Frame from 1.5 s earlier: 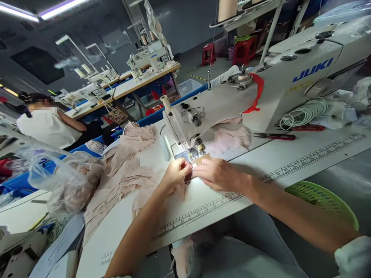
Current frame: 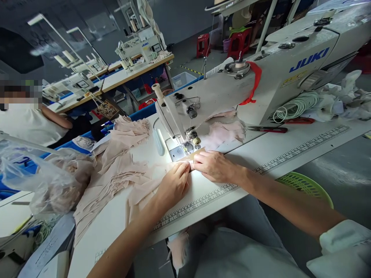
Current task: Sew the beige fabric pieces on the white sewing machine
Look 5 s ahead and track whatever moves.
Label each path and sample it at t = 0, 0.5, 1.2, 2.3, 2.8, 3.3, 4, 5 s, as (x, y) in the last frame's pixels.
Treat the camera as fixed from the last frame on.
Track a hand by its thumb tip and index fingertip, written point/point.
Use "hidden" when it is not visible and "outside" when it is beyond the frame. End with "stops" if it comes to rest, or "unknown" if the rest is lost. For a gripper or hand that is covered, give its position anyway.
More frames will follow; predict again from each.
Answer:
beige fabric piece: (145, 193) (144, 195) (146, 190) (158, 179) (179, 256) (184, 241) (179, 247) (179, 247)
left hand: (185, 178)/(195, 167) (185, 168)/(190, 161) (186, 165)/(190, 160) (163, 154)/(164, 153) (140, 256)/(132, 265) (169, 249)/(169, 251) (215, 150)/(217, 146) (155, 167)/(157, 168)
right hand: (199, 166)/(197, 169) (206, 152)/(200, 155) (199, 147)/(198, 151) (182, 175)/(178, 165) (204, 245)/(208, 253) unknown

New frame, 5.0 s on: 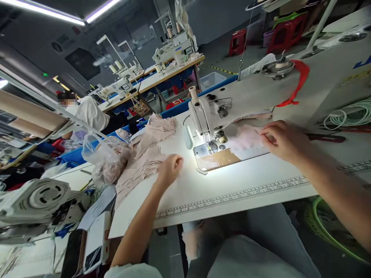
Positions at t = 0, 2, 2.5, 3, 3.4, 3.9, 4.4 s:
beige fabric piece: hidden (189, 168) (178, 171) stops
left hand: (180, 160)/(181, 161) (206, 156)/(203, 158) (207, 154)/(208, 157) (208, 163)/(213, 157) (209, 160)/(214, 154) (211, 161)/(216, 154) (209, 158)/(212, 151)
right hand: (261, 138)/(260, 137) (216, 163)/(219, 163) (215, 163)/(216, 163) (219, 155)/(219, 157) (223, 152)/(222, 155) (218, 140)/(221, 146) (220, 140)/(222, 146)

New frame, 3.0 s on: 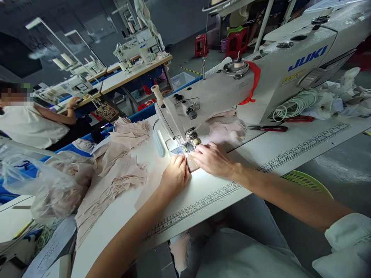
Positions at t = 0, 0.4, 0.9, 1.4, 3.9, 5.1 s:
beige fabric piece: (152, 182) (152, 181) (153, 181) (153, 179) (152, 199) (164, 191)
left hand: (186, 167)/(191, 159) (187, 163)/(191, 155) (188, 163)/(193, 156) (186, 161)/(189, 153) (158, 165)/(158, 170) (186, 160)/(184, 163)
right hand: (195, 157)/(195, 158) (199, 153)/(198, 155) (192, 142)/(196, 147) (194, 141)/(197, 147) (196, 172)/(193, 174) (201, 164)/(193, 164)

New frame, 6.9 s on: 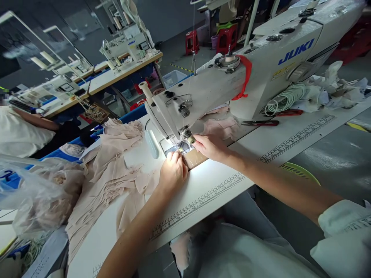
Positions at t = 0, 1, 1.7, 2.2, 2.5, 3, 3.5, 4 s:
beige fabric piece: (142, 195) (163, 205) (189, 238) (183, 249) stops
small pale pink fabric piece: hidden hidden hidden (213, 134) (212, 132) (214, 131) (179, 164) hidden
left hand: (182, 163)/(185, 157) (161, 184)/(157, 190) (176, 255)/(175, 254) (234, 227)/(242, 231) (209, 140)/(208, 134) (207, 133)/(209, 134) (166, 169)/(167, 172) (127, 172)/(129, 174)
right hand: (190, 141)/(192, 147) (183, 232)/(180, 217) (215, 208)/(214, 210) (226, 135)/(221, 138) (218, 132)/(217, 132) (220, 129)/(219, 130) (221, 133)/(220, 134) (221, 131)/(219, 131)

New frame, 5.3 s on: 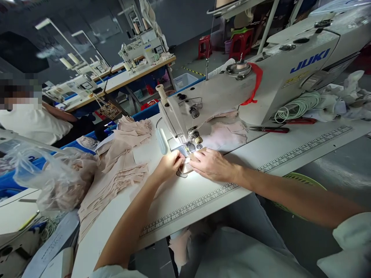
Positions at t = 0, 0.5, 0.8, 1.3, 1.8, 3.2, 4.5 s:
beige fabric piece: (165, 179) (156, 188) (156, 186) (153, 184) (151, 183) (153, 178) (151, 208)
left hand: (182, 159)/(182, 162) (183, 160)/(180, 163) (183, 160)/(181, 163) (183, 158)/(182, 160) (188, 169)/(192, 163) (187, 158)/(191, 155) (148, 182)/(148, 187)
right hand: (194, 166)/(195, 165) (195, 165)/(193, 164) (197, 163)/(197, 163) (194, 165)/(193, 165) (196, 159)/(196, 161) (195, 140)/(197, 146) (189, 161)/(192, 166)

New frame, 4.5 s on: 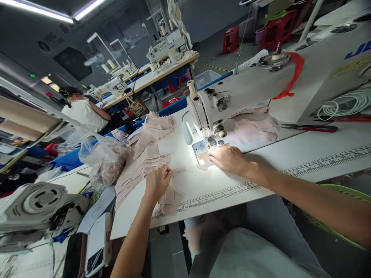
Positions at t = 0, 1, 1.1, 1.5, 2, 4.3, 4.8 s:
beige fabric piece: (173, 193) (170, 189) (170, 189) (171, 190) (175, 194) (183, 185) (174, 186)
beige fabric piece: hidden (156, 161) (156, 161) (147, 158) (172, 173) (179, 168) (181, 167)
left hand: (170, 171)/(170, 175) (161, 150)/(160, 153) (160, 150)/(159, 152) (148, 149)/(144, 152) (195, 153)/(190, 157) (209, 153)/(207, 155) (211, 166)/(219, 157)
right hand: (211, 156)/(213, 160) (217, 154)/(214, 157) (217, 154)/(214, 158) (223, 156)/(218, 160) (216, 166)/(211, 164) (223, 157)/(215, 155) (222, 157)/(215, 156)

